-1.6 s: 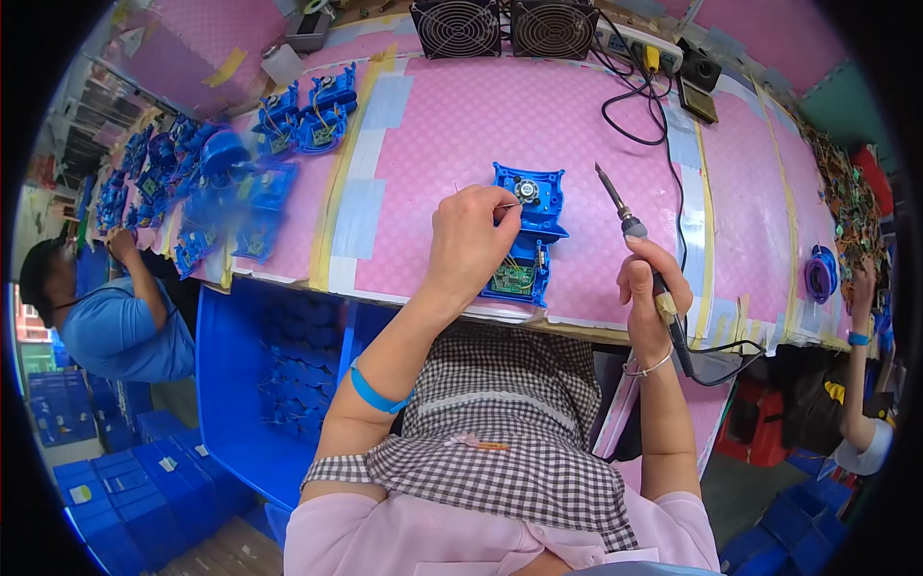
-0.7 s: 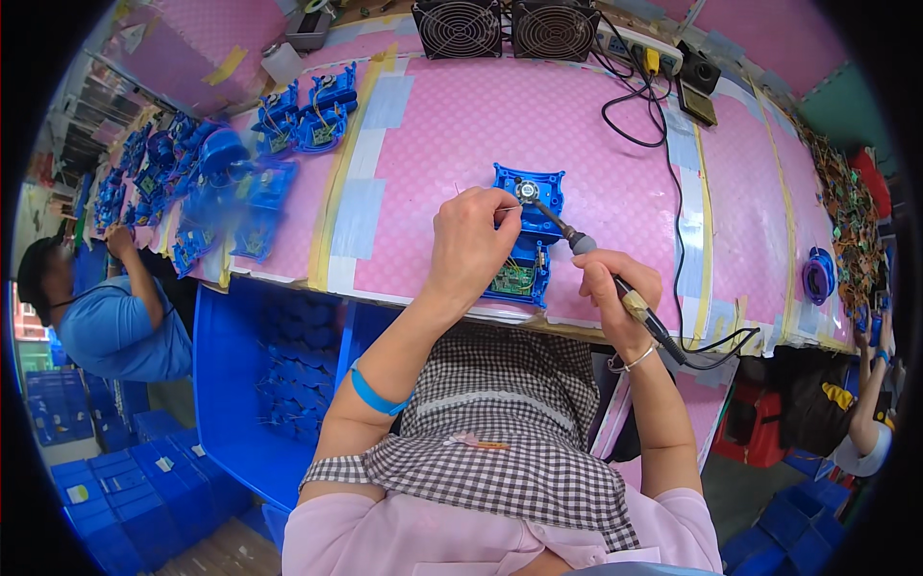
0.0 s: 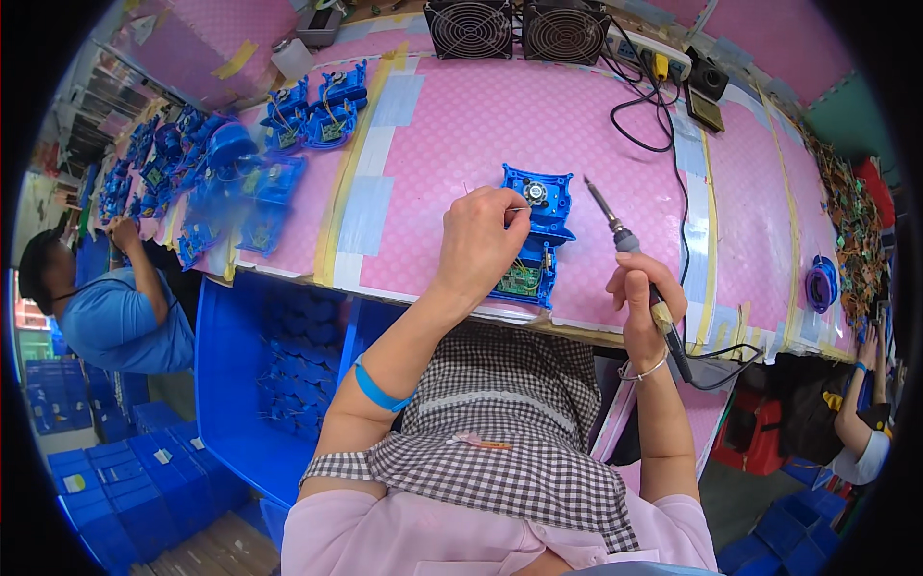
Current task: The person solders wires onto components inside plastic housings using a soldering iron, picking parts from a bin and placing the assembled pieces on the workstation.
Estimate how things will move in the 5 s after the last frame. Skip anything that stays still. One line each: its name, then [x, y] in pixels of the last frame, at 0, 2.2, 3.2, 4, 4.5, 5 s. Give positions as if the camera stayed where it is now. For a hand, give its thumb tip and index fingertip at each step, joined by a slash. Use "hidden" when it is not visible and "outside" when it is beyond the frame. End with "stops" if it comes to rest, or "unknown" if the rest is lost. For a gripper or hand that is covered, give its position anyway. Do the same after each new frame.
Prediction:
soldering iron: [630, 248] hidden [639, 215] [691, 244] stops
blue housing with speaker: [822, 278] [717, 199] [586, 157] [564, 198] stops
blue housing with circuit board: [819, 292] [721, 226] [512, 267] [529, 270] stops
left hand: [521, 212]/[519, 208] [409, 239]/[429, 249] [507, 259]/[485, 270] [498, 213]/[480, 222] [430, 125]/[449, 141] [474, 78]/[494, 66]
right hand: [634, 269]/[618, 257] [707, 228]/[718, 207] [619, 187]/[631, 185] [671, 237]/[666, 222] [726, 277]/[704, 231] [692, 260]/[688, 241]

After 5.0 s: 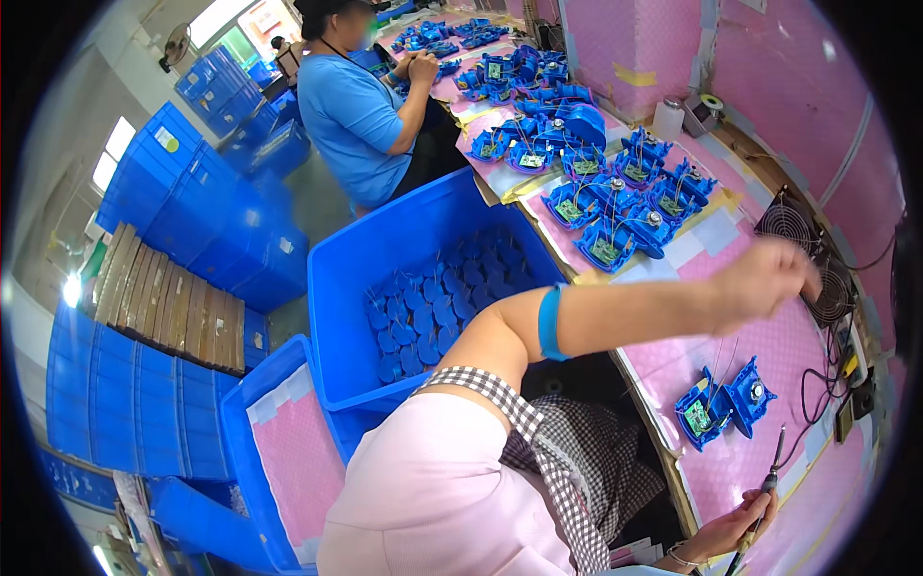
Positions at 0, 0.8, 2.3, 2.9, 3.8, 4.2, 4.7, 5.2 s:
soldering iron: [766, 490] [747, 477] [756, 467] [753, 460] stops
left hand: [799, 289]/[810, 294] [711, 365]/[719, 359] [730, 385]/[737, 382] [736, 392]/[744, 388] [743, 381]/[743, 372] [742, 393]/[745, 381] [741, 400]/[744, 392] [736, 404]/[737, 395]
right hand: [764, 498]/[770, 486] [746, 483]/[751, 474] [756, 469]/[761, 462] [751, 461]/[757, 454] stops

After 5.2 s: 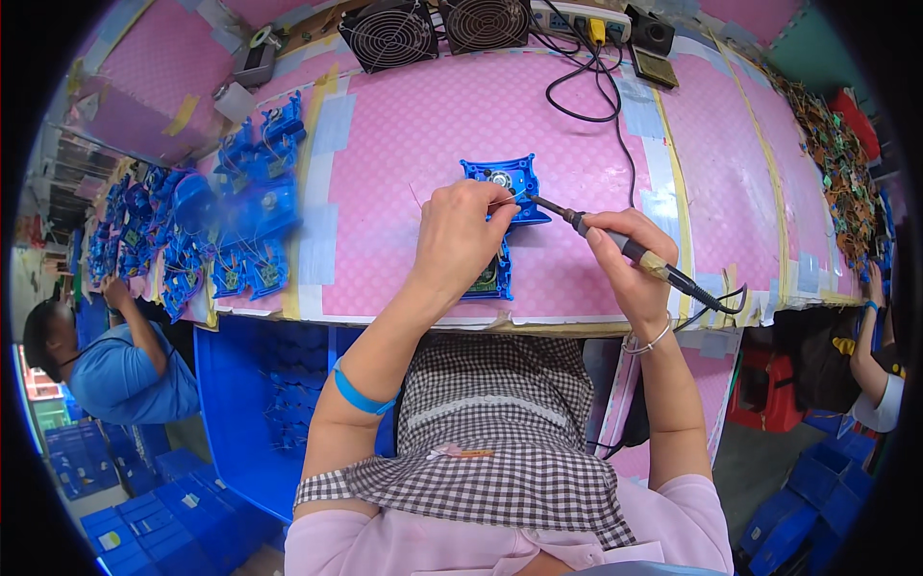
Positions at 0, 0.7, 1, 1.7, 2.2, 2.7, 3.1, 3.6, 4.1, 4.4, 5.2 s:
soldering iron: [591, 229] [602, 229] [607, 231] [587, 230] [572, 231] [577, 231] [634, 216] [522, 215] [443, 120] [789, 214] [638, 199]
blue housing with speaker: [503, 187] [503, 187] [503, 187] [503, 187] [503, 187] [503, 187] [503, 187] [481, 180] [334, 103] stops
blue housing with circuit board: [487, 274] [487, 274] [487, 274] [487, 274] [487, 274] [487, 274] [487, 274] [459, 262] [315, 155] stops
blue housing with speaker: hidden hidden hidden hidden hidden [820, 198] [820, 198] [820, 198] [820, 198] [820, 198] [555, 185]
blue housing with circuit board: hidden hidden hidden hidden hidden [817, 213] [817, 213] [817, 213] [817, 213] [817, 213] [560, 218]
left hand: [510, 209]/[503, 201] [513, 208]/[506, 197] [513, 208]/[505, 199] [463, 199]/[451, 200] [485, 203]/[480, 194] [488, 204]/[484, 196] [490, 203]/[486, 196] [360, 222]/[356, 220] [325, 204]/[336, 187] [291, 196]/[309, 186] [469, 263]/[465, 268]
right hand: [593, 233]/[590, 222] [604, 233]/[602, 220] [608, 233]/[606, 221] [592, 237]/[589, 222] [572, 236]/[572, 221] [582, 235]/[579, 220] [627, 237]/[623, 220] [486, 288]/[500, 239] [408, 152]/[434, 134] [775, 177]/[792, 187] [598, 212]/[620, 215]

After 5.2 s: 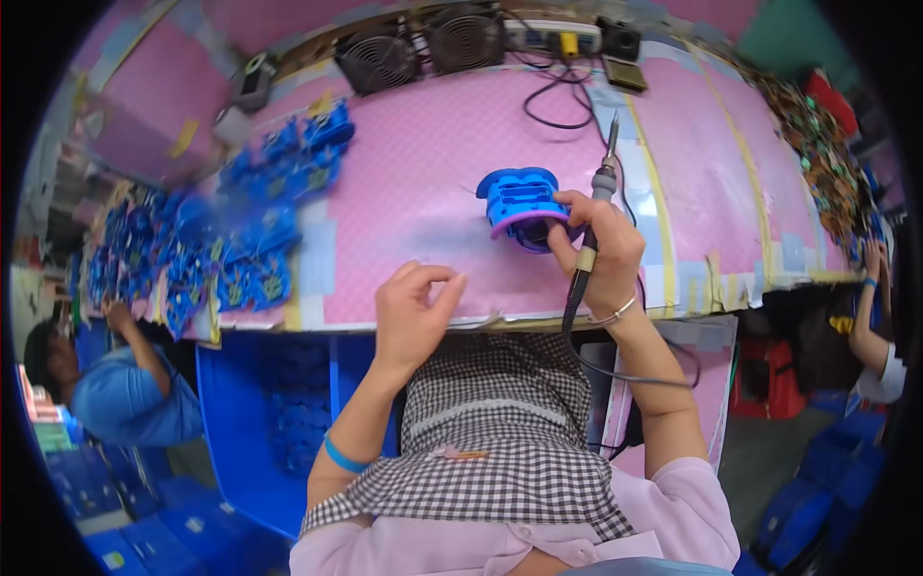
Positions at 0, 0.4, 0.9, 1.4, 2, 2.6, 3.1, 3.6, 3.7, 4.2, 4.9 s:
soldering iron: [600, 199] [602, 154] [565, 184] [535, 177] [564, 251] [543, 250] [559, 250] [561, 242] [561, 242] [559, 243] [564, 237]
blue housing with speaker: [519, 194] [534, 187] [504, 169] [493, 164] [471, 211] stops
blue housing with circuit board: [529, 225] [532, 298] [464, 288] stops
left hand: [451, 275]/[447, 280] [525, 289]/[484, 296] [447, 286]/[425, 304] [441, 275]/[417, 291] [415, 239]/[418, 231] [440, 233]/[441, 226] [447, 235]/[449, 222] [467, 232]/[470, 212] [467, 232]/[471, 211] [442, 217]/[439, 200] [456, 219]/[452, 216]
right hand: [564, 216]/[584, 215] [554, 168]/[579, 160] [540, 211]/[552, 210] [518, 211]/[529, 212] [581, 249]/[567, 236] [553, 249]/[540, 239] [565, 257]/[562, 241] [563, 242]/[559, 228] [563, 242]/[558, 228] [559, 246]/[554, 234] [564, 239]/[560, 229]

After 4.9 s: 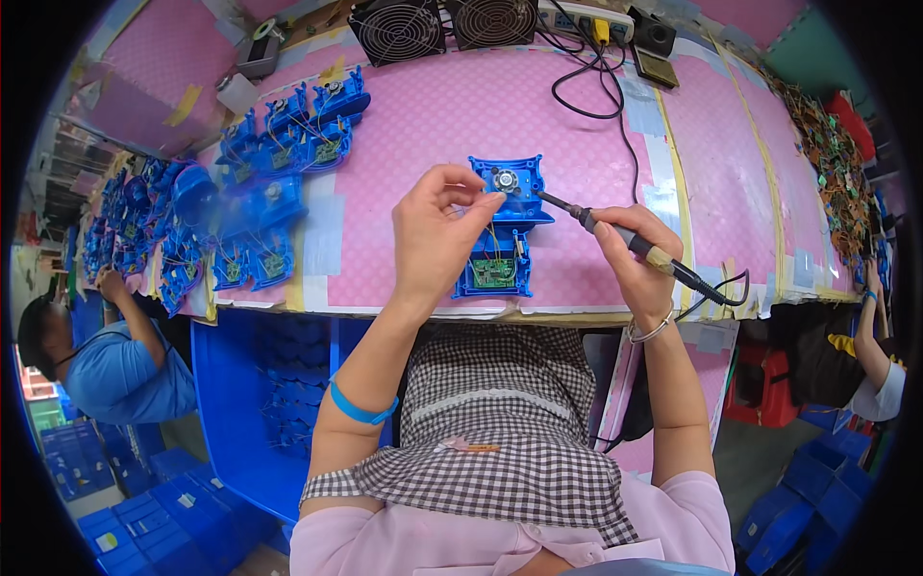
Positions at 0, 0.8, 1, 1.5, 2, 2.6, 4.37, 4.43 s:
soldering iron: [600, 225] [596, 228] [596, 229] [604, 226] [610, 228] [620, 229] [450, 218] [383, 224]
blue housing with speaker: [508, 187] [508, 187] [508, 187] [508, 187] [508, 187] [508, 187] [393, 207] [335, 216]
blue housing with circuit board: [493, 268] [493, 268] [493, 268] [493, 268] [493, 268] [493, 268] [397, 282] [344, 285]
left hand: [491, 194]/[485, 189] [513, 208]/[508, 198] [514, 208]/[508, 198] [516, 207]/[511, 196] [515, 207]/[511, 195] [471, 187]/[465, 184] [373, 236]/[378, 254] [301, 289]/[316, 311]
right hand: [599, 227]/[597, 216] [595, 231]/[593, 220] [596, 232]/[594, 221] [607, 228]/[606, 216] [612, 230]/[611, 214] [620, 231]/[620, 214] [439, 298]/[442, 258] [382, 298]/[377, 257]

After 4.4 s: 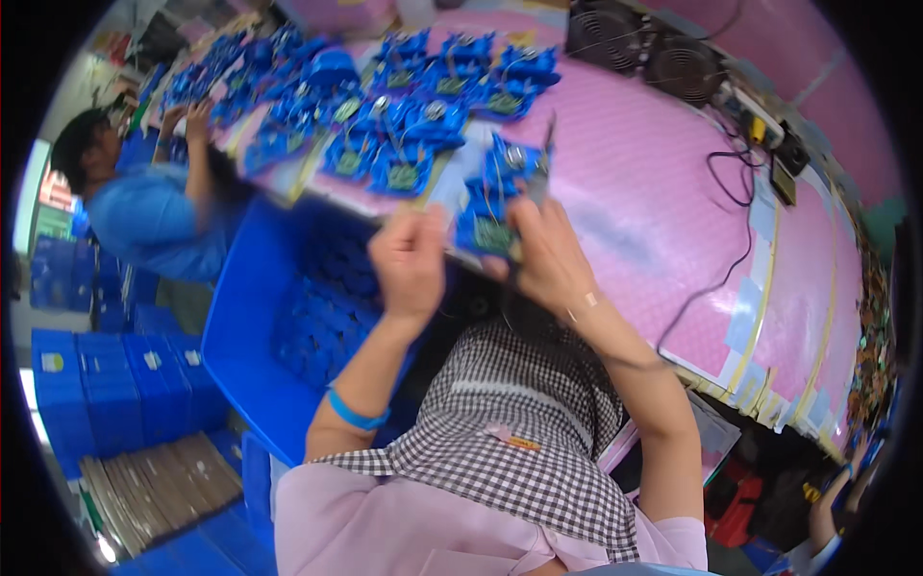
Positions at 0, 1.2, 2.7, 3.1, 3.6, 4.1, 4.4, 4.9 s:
soldering iron: [535, 194] [692, 278] [735, 250] [721, 288] [691, 295] [685, 294] stops
blue housing with speaker: [515, 163] [542, 142] stops
blue housing with circuit board: [490, 230] [491, 198] stops
left hand: [436, 212]/[436, 240] [334, 317]/[336, 300] [613, 279]/[580, 278] [595, 247]/[569, 251] [626, 227]/[631, 220] [630, 224]/[632, 216] stops
right hand: [496, 260]/[516, 221] [639, 281]/[666, 297] [690, 267]/[705, 280] [684, 295]/[700, 304] [697, 301]/[694, 286] [685, 302]/[686, 286] stops

